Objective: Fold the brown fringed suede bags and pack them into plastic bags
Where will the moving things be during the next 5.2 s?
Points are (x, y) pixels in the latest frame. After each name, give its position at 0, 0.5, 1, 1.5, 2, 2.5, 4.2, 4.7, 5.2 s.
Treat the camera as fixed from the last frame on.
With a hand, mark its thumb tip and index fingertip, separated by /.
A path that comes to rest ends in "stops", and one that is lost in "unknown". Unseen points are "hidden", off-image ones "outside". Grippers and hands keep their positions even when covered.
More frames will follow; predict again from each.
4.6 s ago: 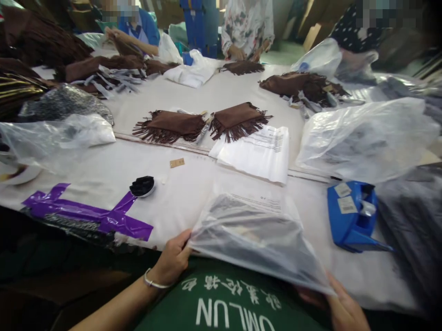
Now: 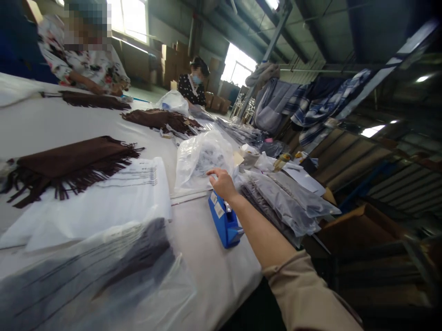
brown fringed suede bag: (90, 285) (90, 285) (90, 285) (90, 285) (90, 285) hidden outside stops
translucent plastic bag: (100, 290) (100, 290) (100, 290) (119, 306) (112, 285) (131, 289) (144, 282) (143, 300) (146, 309)
right hand: (210, 179)/(206, 176) (205, 167)/(205, 167) (134, 330)/(125, 330) outside/(161, 319) unknown

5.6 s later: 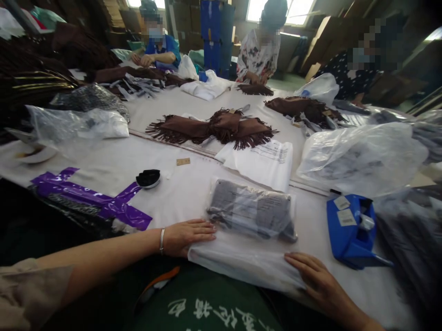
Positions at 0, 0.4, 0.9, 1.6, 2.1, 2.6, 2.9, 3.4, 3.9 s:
brown fringed suede bag: (251, 211) (251, 212) (250, 230) (254, 227) (258, 225) (255, 223) (252, 224) (245, 223) (241, 224)
piece of clear tape: hidden hidden hidden hidden hidden (382, 246) (378, 267) (253, 205) hidden
left hand: (198, 254)/(218, 239) (204, 215)/(207, 217) (214, 209)/(217, 199) (241, 222)/(241, 216) (242, 223)/(242, 214) (240, 223)/(241, 214) (240, 221)/(241, 216) (239, 222)/(240, 217) (235, 220)/(237, 213)
right hand: (303, 283)/(289, 260) (297, 262)/(294, 267) (286, 253)/(284, 261) (278, 254)/(280, 234) (404, 250)/(377, 242) (413, 256)/(402, 243) (391, 276)/(417, 277) (260, 228)/(253, 202) (266, 218)/(268, 199)

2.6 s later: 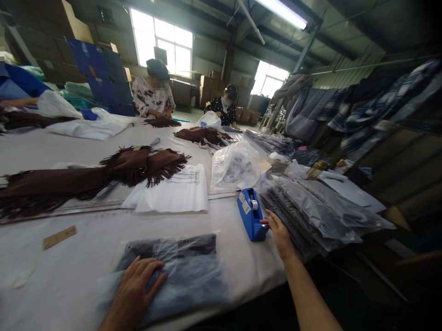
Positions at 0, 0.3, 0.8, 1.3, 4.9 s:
brown fringed suede bag: (173, 271) (168, 276) (157, 283) (156, 285) hidden
translucent plastic bag: (171, 275) (170, 279) (166, 284) (167, 285) hidden
piece of clear tape: (263, 222) (269, 237) (172, 249) hidden hidden
left hand: (164, 279)/(162, 267) (162, 278)/(163, 270) (161, 281)/(162, 273) (155, 281)/(157, 271) (53, 205)/(59, 188)
right hand: (272, 220)/(269, 213) (273, 239)/(282, 230) (185, 269)/(169, 247) (191, 252)/(188, 231) unknown

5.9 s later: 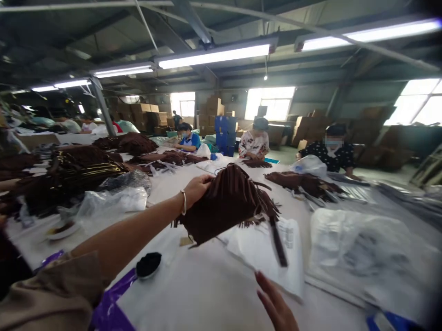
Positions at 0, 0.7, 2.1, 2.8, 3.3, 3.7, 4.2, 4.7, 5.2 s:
brown fringed suede bag: (221, 204) outside (269, 260) outside outside outside outside outside outside
left hand: (218, 184)/(219, 183) (237, 279)/(237, 276) (218, 261)/(235, 256) outside outside (204, 285)/(197, 292) (193, 284)/(188, 292) outside (193, 297)/(189, 301)
right hand: (264, 299)/(261, 273) (334, 287)/(333, 270) (333, 319)/(307, 287) outside outside/(240, 309) (232, 329)/(226, 319) outside outside/(233, 312) outside/(218, 319)

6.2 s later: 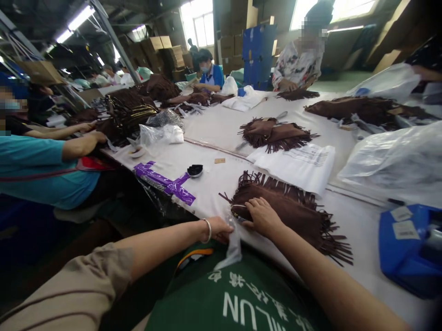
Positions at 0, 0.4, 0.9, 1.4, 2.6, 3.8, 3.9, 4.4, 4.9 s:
brown fringed suede bag: (280, 213) (284, 216) (279, 209) (274, 207) (276, 210) (274, 203) stops
left hand: (240, 229)/(235, 238) (249, 234)/(251, 237) (230, 200)/(244, 210) (240, 186)/(250, 189) (289, 245)/(313, 242) (234, 176)/(234, 182) (237, 175)/(238, 183) (267, 172)/(268, 180) (264, 204)/(279, 195)
right hand: (244, 221)/(245, 203) (241, 238)/(243, 207) (255, 216)/(244, 202) (260, 222)/(244, 205) (347, 284)/(313, 271) (297, 228)/(288, 212) (355, 228)/(332, 217) (304, 184)/(292, 188) (286, 224)/(279, 205)

